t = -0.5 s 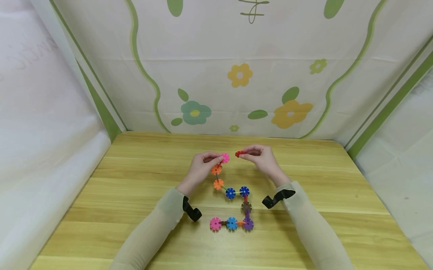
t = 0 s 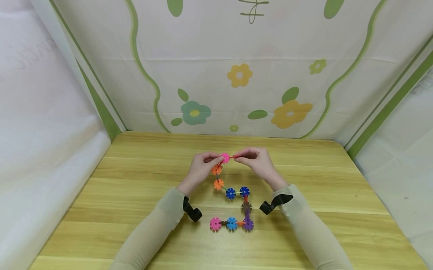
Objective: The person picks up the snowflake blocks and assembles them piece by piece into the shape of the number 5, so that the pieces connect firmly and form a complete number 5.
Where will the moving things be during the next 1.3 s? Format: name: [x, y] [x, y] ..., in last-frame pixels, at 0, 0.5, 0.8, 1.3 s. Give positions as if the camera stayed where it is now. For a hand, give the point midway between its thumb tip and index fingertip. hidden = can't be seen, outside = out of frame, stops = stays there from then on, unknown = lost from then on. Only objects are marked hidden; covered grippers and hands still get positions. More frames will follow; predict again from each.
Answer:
right hand: [235, 158] [233, 159] [233, 160] [246, 155]

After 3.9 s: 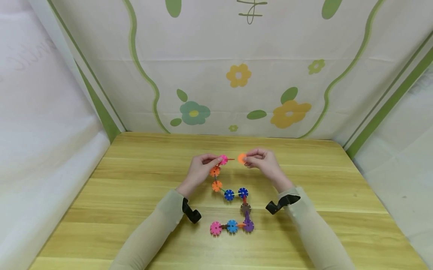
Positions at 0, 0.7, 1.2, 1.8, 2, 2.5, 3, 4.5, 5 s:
multicolored snowflake block chain: [236, 194] [236, 195] [236, 195] [234, 195] [235, 195] [234, 192] [229, 187] [227, 183] [230, 176]
red snowflake block: [231, 160] [230, 159] [231, 160] [230, 161] [230, 160] [228, 157] [224, 153] [218, 155] [222, 160]
orange snowflake block: [242, 158] [240, 159] [237, 160] [236, 161] [236, 160] [234, 157] [230, 152] [224, 155] [228, 161]
left hand: [221, 160] [221, 159] [222, 160] [223, 161] [222, 160] [219, 156] [215, 151] [210, 153] [212, 160]
right hand: [245, 158] [242, 159] [240, 158] [239, 158] [239, 158] [246, 160] [244, 191] [238, 206] [245, 187]

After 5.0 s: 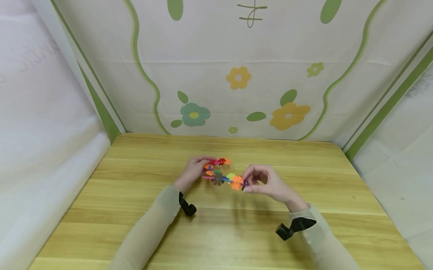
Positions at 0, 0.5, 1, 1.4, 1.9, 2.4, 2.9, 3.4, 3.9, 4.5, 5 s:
multicolored snowflake block chain: [230, 177] [233, 176] [239, 166] [239, 163] [230, 165] [231, 164] [229, 166] [225, 168] [230, 160] [231, 167] [230, 170]
red snowflake block: [222, 161] [234, 171] [250, 184] [249, 185] [244, 190] [240, 190] [236, 197] [226, 205] [222, 195] [228, 199] [228, 200]
orange snowflake block: [228, 162] [241, 172] [257, 186] [256, 187] [246, 196] [240, 197] [233, 203] [220, 210] [215, 195] [222, 199] [220, 199]
left hand: [212, 160] [213, 165] [218, 159] [224, 151] [224, 143] [227, 145] [224, 137] [224, 135] [227, 129] [223, 141] [220, 147]
right hand: [244, 187] [246, 169] [246, 152] [244, 150] [232, 158] [231, 154] [239, 162] [238, 176] [247, 174] [251, 178] [249, 179]

